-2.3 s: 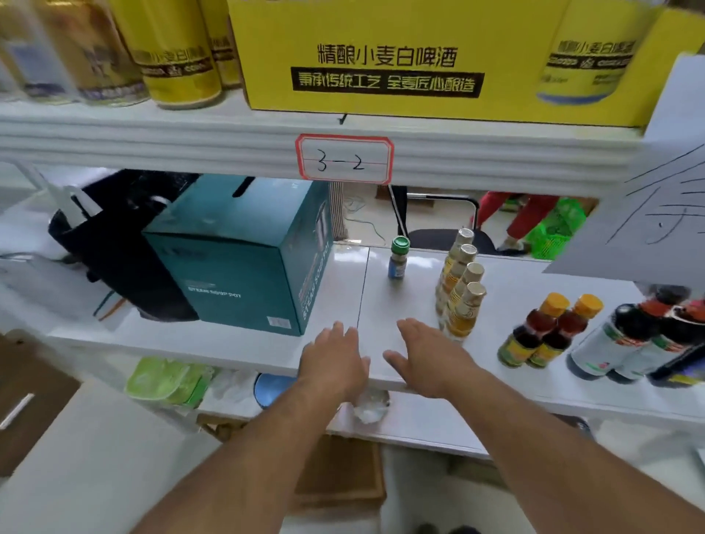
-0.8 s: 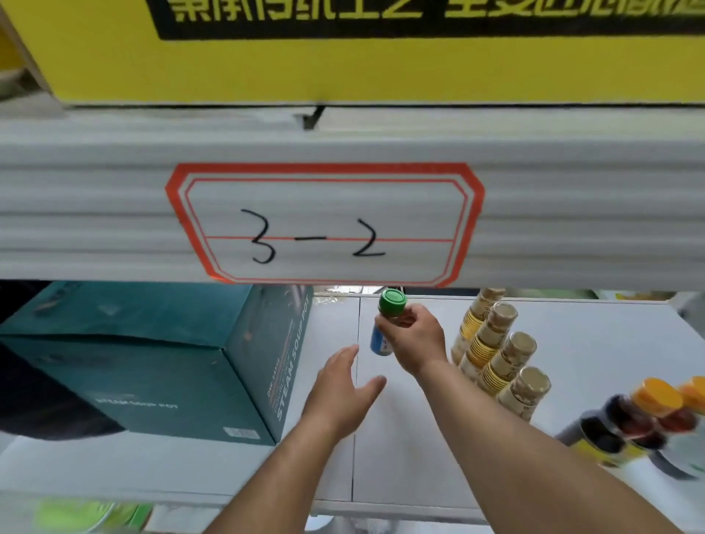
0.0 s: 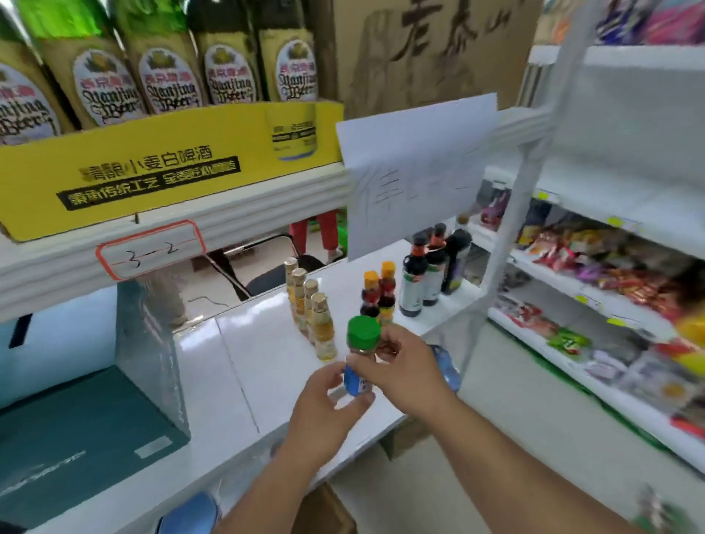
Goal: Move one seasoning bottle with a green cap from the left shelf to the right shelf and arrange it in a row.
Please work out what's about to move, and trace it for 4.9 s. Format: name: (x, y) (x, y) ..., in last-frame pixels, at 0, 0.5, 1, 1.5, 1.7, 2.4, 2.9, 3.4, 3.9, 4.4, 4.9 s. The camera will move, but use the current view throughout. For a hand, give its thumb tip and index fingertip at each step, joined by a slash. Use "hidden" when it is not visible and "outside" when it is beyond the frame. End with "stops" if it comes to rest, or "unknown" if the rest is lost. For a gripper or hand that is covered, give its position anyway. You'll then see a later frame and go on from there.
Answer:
green-capped seasoning bottle: (360, 355) (636, 362) outside outside outside outside outside outside outside outside outside
left hand: (371, 391)/(351, 366) (627, 410)/(610, 385) outside outside outside outside outside (704, 223)/(698, 222) (701, 233)/(698, 229) (695, 232)/(692, 221) (691, 219)/(700, 221)
right hand: (350, 358)/(363, 346) (616, 364)/(641, 366) outside outside outside outside outside outside (701, 211)/outside (704, 216)/outside outside

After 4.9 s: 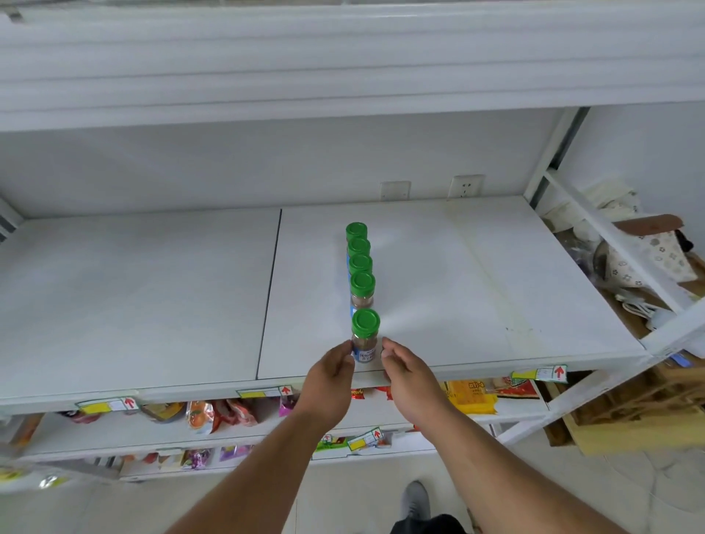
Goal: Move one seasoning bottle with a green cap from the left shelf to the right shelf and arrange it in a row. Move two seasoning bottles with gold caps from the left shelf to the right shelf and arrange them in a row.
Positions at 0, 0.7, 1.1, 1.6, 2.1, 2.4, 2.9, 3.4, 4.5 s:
green-capped seasoning bottle: (365, 336) (366, 322) stops
left hand: (346, 356)/(356, 341) (349, 350)/(367, 332) (349, 346)/(359, 325) (347, 345)/(339, 325) (325, 376)/(310, 350) (320, 497)/(284, 465) outside unknown
right hand: (388, 349)/(379, 338) (385, 334)/(373, 323) (383, 331)/(372, 322) (389, 333)/(384, 328) (383, 356)/(376, 350) (366, 453)/(350, 428) outside unknown

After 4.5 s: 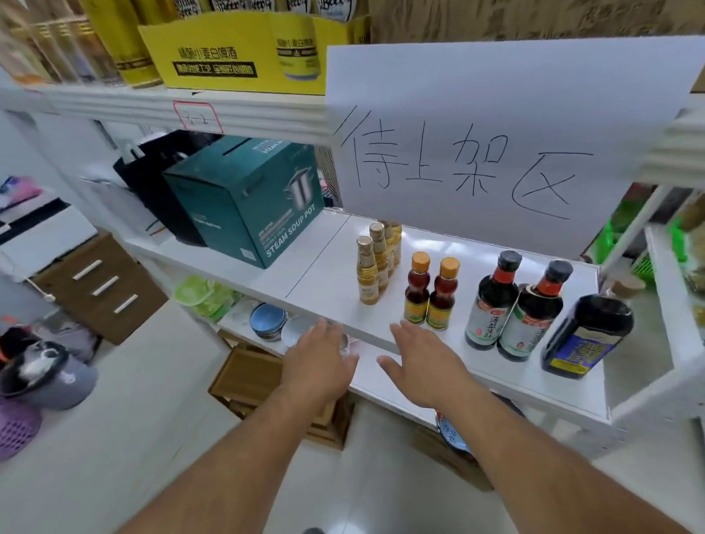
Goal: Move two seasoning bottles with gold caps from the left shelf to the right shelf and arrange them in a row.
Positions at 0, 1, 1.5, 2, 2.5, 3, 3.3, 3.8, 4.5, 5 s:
gold-capped seasoning bottle: (367, 271) (367, 271) (368, 268) (366, 272) (367, 281) (365, 311) (403, 388) outside hidden hidden
gold-capped seasoning bottle: (379, 255) (379, 255) (379, 255) (380, 255) (374, 257) (355, 277) (389, 330) outside hidden hidden
left hand: (358, 349)/(340, 319) (327, 284)/(329, 263) (330, 277)/(332, 255) (376, 248)/(376, 236) (379, 243)/(375, 241) (351, 261)/(355, 252) (385, 314)/(395, 302) outside unknown
right hand: (380, 352)/(394, 319) (352, 275)/(378, 271) (358, 250)/(371, 258) (356, 252)/(369, 260) (357, 257)/(372, 268) (356, 292)/(365, 300) (395, 369)/(402, 380) outside unknown

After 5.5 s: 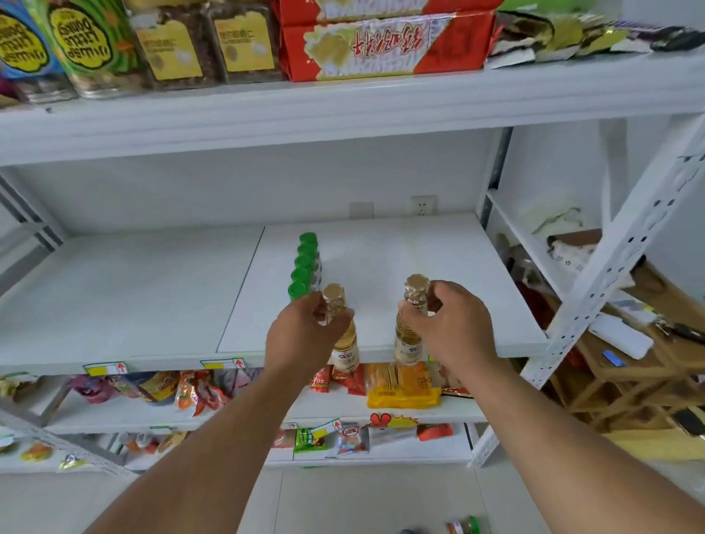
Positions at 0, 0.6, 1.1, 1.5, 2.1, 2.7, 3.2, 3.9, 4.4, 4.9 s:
gold-capped seasoning bottle: (411, 320) (400, 286) (401, 289) (402, 288) (402, 288) (402, 288) (402, 288) (402, 288) (402, 288) (376, 289)
gold-capped seasoning bottle: (340, 327) (347, 286) (348, 284) (347, 284) (346, 289) (343, 253) (344, 241) stops
left hand: (349, 307)/(337, 312) (352, 275)/(345, 279) (355, 275)/(345, 274) (356, 285)/(344, 273) (333, 304)/(342, 305) (337, 277)/(335, 272) (338, 265)/(338, 262) (348, 302)/(350, 299) (390, 317)/(390, 299) (365, 329)/(370, 299)
right hand: (403, 303)/(418, 306) (393, 271)/(407, 276) (393, 275)/(407, 273) (399, 272)/(416, 256) (364, 304)/(355, 303) (358, 273)/(351, 271) (357, 262)/(347, 259) (359, 309)/(356, 303) (426, 301)/(421, 294) (393, 303)/(382, 298)

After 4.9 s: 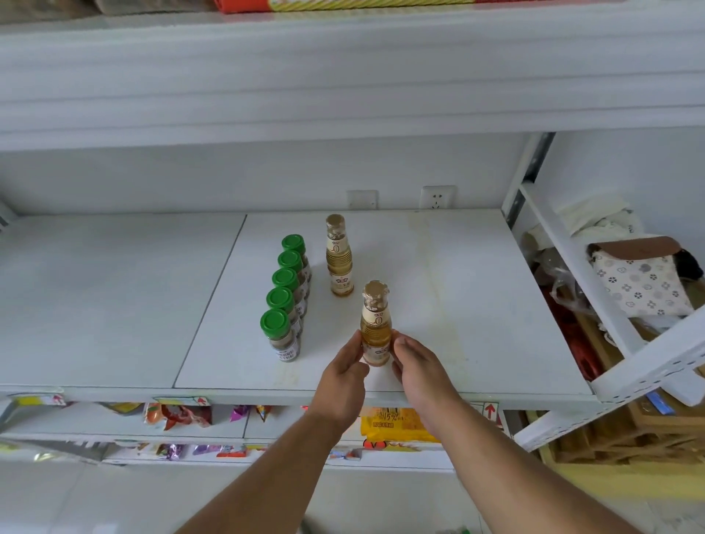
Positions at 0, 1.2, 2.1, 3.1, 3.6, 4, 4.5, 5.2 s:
gold-capped seasoning bottle: (376, 325) (334, 305) (333, 270) (295, 351) hidden hidden hidden hidden
left hand: (359, 374)/(368, 330) (329, 342)/(331, 317) (335, 303)/(329, 288) outside outside unknown
right hand: (397, 339)/(383, 329) (355, 332)/(349, 320) (355, 297)/(350, 289) outside/(141, 516) outside unknown

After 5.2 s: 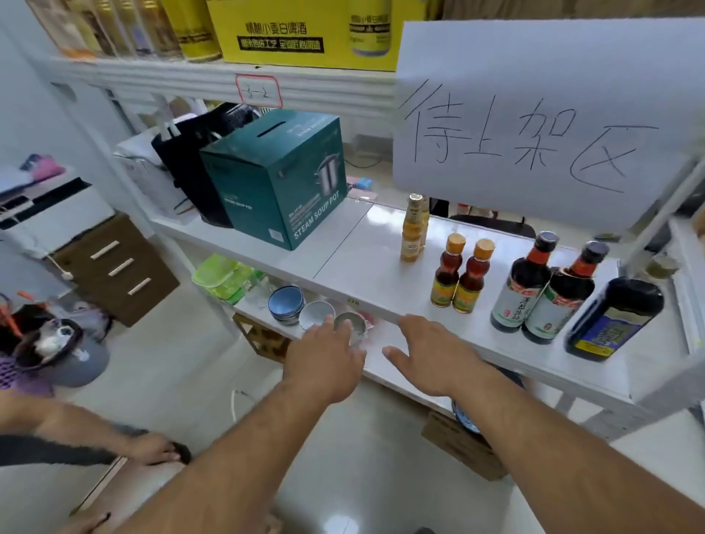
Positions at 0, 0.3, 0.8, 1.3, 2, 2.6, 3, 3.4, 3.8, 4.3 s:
gold-capped seasoning bottle: (412, 230) (412, 230) (412, 230) (412, 230) (412, 225) (404, 240) (396, 245) (403, 249) (397, 242) (385, 271)
gold-capped seasoning bottle: (423, 220) (423, 220) (423, 220) (423, 220) (423, 220) (423, 220) (423, 220) (419, 222) (400, 211) (360, 225)
left hand: (361, 344)/(347, 315) (372, 313)/(357, 290) (347, 270)/(343, 253) (365, 241)/(362, 228) (337, 242)/(334, 232) (352, 240)/(353, 226) (408, 214)/(400, 194) (429, 219)/(427, 211) (406, 212)/(405, 206) (363, 224)/(368, 214)
right hand: (387, 345)/(397, 318) (388, 313)/(401, 291) (368, 270)/(391, 258) (394, 234)/(423, 236) (400, 221)/(418, 226) (391, 234)/(407, 240) (382, 241)/(399, 243) (389, 245)/(406, 249) (381, 238)/(400, 241) (366, 261)/(389, 267)

